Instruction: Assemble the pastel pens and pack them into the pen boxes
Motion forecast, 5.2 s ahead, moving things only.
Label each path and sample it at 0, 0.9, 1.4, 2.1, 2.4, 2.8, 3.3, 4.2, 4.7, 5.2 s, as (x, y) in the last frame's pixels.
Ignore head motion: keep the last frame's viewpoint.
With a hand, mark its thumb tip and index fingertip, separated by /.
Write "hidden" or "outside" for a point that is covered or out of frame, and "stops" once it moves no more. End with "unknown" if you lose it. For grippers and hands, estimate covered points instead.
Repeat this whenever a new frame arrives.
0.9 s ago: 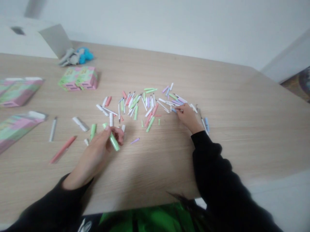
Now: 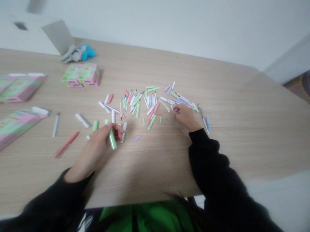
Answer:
green pen barrel: (112, 138) (117, 131) (119, 135) (112, 135) (110, 134) (111, 135) (112, 132) (116, 135) (128, 140) (132, 139)
left hand: (116, 121)/(123, 134) (130, 133)/(128, 139) (133, 139)/(133, 146) (126, 135)/(123, 145) (124, 132)/(124, 141) (124, 132)/(127, 138) (125, 131)/(127, 138) (128, 135)/(132, 134) (141, 142)/(145, 139) (145, 142)/(150, 141)
right hand: (176, 112)/(173, 110) (140, 134)/(135, 138) (131, 137)/(129, 139) (173, 98)/(169, 99) (157, 100)/(154, 101) (154, 102)/(153, 102) (153, 102)/(154, 102) (152, 96)/(154, 98) (145, 122)/(144, 117) (147, 132)/(148, 130)

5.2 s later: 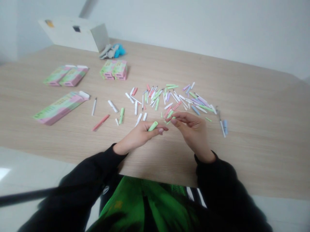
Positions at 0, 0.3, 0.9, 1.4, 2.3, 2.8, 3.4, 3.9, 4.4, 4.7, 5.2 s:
green pen barrel: (153, 126) (153, 128) (153, 129) (152, 127) (154, 131) (152, 132) (150, 130) (149, 126) (154, 123) (152, 120) (148, 118)
small green pen plunger: hidden hidden (168, 123) (164, 127) (164, 118) (159, 121) (162, 122) (162, 123) hidden hidden hidden
left hand: (164, 130)/(168, 131) (165, 131)/(163, 137) (164, 133)/(161, 139) (164, 131)/(159, 138) (159, 123)/(162, 135) (158, 123)/(160, 134) (155, 121)/(159, 132) (153, 119)/(160, 122) (156, 130)/(154, 122) (154, 122)/(157, 118) (148, 116)/(151, 116)
right hand: (169, 120)/(170, 118) (166, 124)/(167, 122) (167, 124)/(168, 122) (164, 128)/(162, 126) (164, 118)/(168, 114) (160, 123)/(160, 122) (164, 121)/(162, 119) (163, 122)/(163, 114) (161, 123)/(160, 121) (160, 124)/(159, 125) (161, 126)/(158, 123)

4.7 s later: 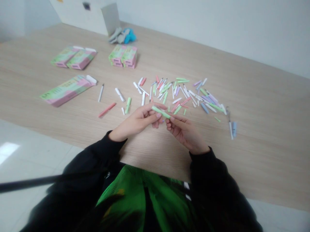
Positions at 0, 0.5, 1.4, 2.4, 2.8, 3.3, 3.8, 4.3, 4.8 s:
green pen barrel: (161, 112) (158, 110) (160, 111) (159, 108) (147, 104) (147, 108) stops
left hand: (164, 115)/(167, 111) (158, 107)/(161, 108) (166, 108)/(163, 111) (163, 105)/(159, 109) (159, 107)/(151, 111) (164, 112)/(157, 117) (164, 113)/(159, 121) stops
right hand: (169, 118)/(167, 118) (170, 120)/(167, 117) (164, 122)/(165, 120) (166, 118)/(165, 120) (168, 118)/(167, 122) (168, 123)/(166, 116) (171, 117)/(173, 119) (168, 120)/(170, 120) (168, 119)/(170, 119)

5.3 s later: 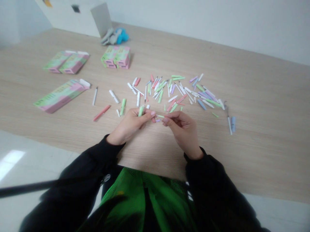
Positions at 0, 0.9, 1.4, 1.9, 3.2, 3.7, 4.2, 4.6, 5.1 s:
green pen barrel: (141, 111) (141, 112) (144, 115) (144, 115) (88, 99) stops
green pen barrel: (161, 96) (161, 96) (161, 96) (161, 96) (163, 92) (164, 92) (170, 111) (153, 112) (151, 110)
left hand: (156, 112)/(154, 122) (157, 112)/(154, 122) (161, 122)/(152, 129) (154, 116)/(150, 124) (161, 95)/(157, 97) (161, 96)/(160, 98) (163, 117)/(163, 119) (157, 108)/(161, 111) (154, 105)/(157, 112)
right hand: (163, 118)/(165, 119) (162, 119)/(163, 120) (158, 123)/(159, 122) (165, 121)/(163, 123) (175, 120)/(172, 123) (181, 117)/(178, 119) (180, 109)/(177, 111) (180, 113)/(178, 113) (176, 117)/(174, 117)

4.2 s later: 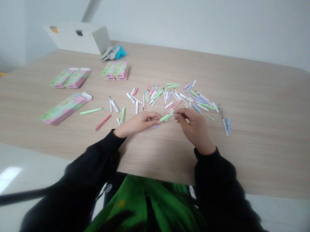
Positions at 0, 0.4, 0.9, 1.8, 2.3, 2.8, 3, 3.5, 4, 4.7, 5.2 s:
green pen barrel: (166, 117) (151, 118) (150, 117) (163, 122) (163, 119) (160, 123) (154, 119) (152, 116) (141, 104) (90, 101) (102, 103)
left hand: (161, 122)/(161, 124) (155, 114)/(158, 117) (152, 112)/(155, 118) (160, 127)/(166, 127) (162, 126)/(167, 126) (161, 124)/(162, 122) (157, 118)/(156, 118) (155, 112)/(153, 114) (141, 101)/(142, 104) (94, 101)/(94, 99) (105, 104)/(102, 103)
right hand: (176, 114)/(173, 116) (176, 118)/(174, 118) (173, 121)/(171, 122) (172, 122)/(170, 120) (170, 123)/(168, 109) (165, 122)/(164, 121) (162, 124)/(158, 125) (163, 128)/(160, 125) (171, 119)/(172, 124) (172, 125)/(173, 121) (170, 125)/(171, 123)

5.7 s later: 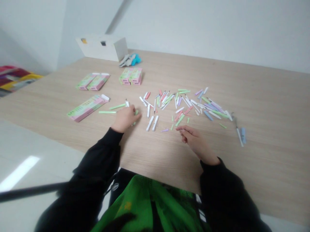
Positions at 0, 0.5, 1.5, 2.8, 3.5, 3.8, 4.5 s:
green pen barrel: (136, 115) (136, 113) (147, 126) (149, 118) (135, 112) (139, 113) (151, 119)
left hand: (141, 115)/(135, 115) (141, 105)/(139, 110) (157, 125)/(158, 125) (153, 118)/(158, 117) (144, 107)/(145, 110) (145, 108)/(145, 112) (154, 121)/(156, 120)
right hand: (180, 130)/(177, 132) (192, 134)/(188, 137) (165, 119)/(163, 122) (163, 117)/(164, 117) (163, 123)/(160, 120) (163, 124)/(162, 122) (159, 125)/(158, 125)

